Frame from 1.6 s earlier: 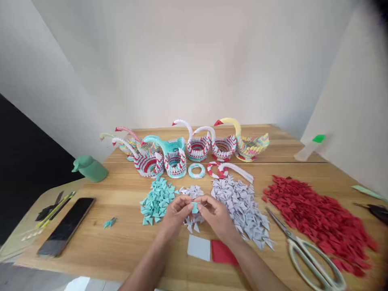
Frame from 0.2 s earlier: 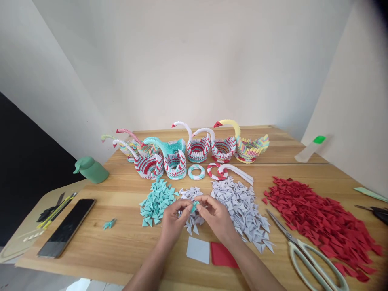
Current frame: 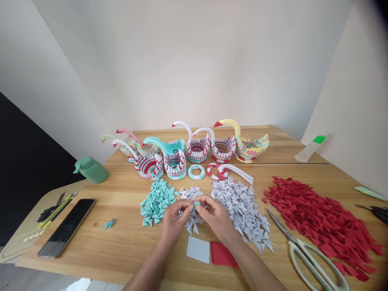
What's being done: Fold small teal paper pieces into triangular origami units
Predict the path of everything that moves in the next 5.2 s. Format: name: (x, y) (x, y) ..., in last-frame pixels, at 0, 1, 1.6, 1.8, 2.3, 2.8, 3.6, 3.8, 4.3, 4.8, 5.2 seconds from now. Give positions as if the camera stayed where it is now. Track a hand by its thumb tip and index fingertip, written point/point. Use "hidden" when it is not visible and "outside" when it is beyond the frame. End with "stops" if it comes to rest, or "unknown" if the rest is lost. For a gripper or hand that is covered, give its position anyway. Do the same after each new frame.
left hand: (193, 206)/(194, 211) (193, 205)/(194, 211) (193, 207)/(194, 212) (193, 206)/(193, 212) (192, 207)/(194, 213) (193, 208)/(194, 213) (193, 207)/(194, 213) (193, 206)/(192, 206) (191, 202)/(187, 209) (188, 201)/(186, 209) (190, 201)/(190, 208)
right hand: (196, 206)/(192, 202) (197, 204)/(193, 203) (197, 206)/(193, 205) (197, 207)/(192, 206) (197, 206)/(192, 206) (198, 206)/(192, 204) (197, 207)/(192, 205) (197, 206)/(192, 204) (202, 203)/(196, 198) (207, 242)/(205, 263) (195, 205)/(194, 207)

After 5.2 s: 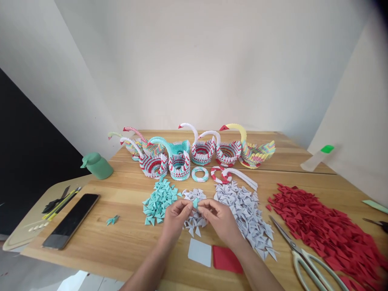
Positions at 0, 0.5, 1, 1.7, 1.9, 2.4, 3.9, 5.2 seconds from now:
small teal folded paper piece: (195, 204) (199, 208) (197, 208) (198, 209) (197, 209) (197, 209) (197, 210) (200, 211)
left hand: (194, 203)/(193, 210) (198, 209)/(197, 216) (200, 210)/(198, 218) (196, 207)/(195, 217) (196, 206)/(195, 215) (196, 207)/(193, 214) (195, 206)/(194, 216) (197, 209)/(197, 214)
right hand: (199, 207)/(198, 209) (201, 209)/(203, 216) (200, 209)/(204, 217) (201, 209)/(200, 215) (201, 211)/(200, 217) (200, 212)/(199, 220) (204, 206)/(202, 200) (204, 210)/(196, 207)

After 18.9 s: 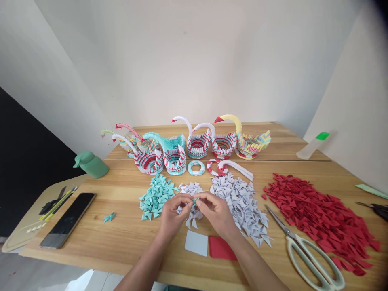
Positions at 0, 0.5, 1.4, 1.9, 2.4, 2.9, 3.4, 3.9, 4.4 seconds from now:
left hand: (192, 202)/(193, 207) (193, 203)/(193, 208) (193, 202)/(193, 208) (192, 203)/(193, 208) (191, 203)/(192, 207) (192, 199)/(189, 207) (191, 199)/(190, 205) (192, 206)/(192, 194) (195, 204)/(196, 200)

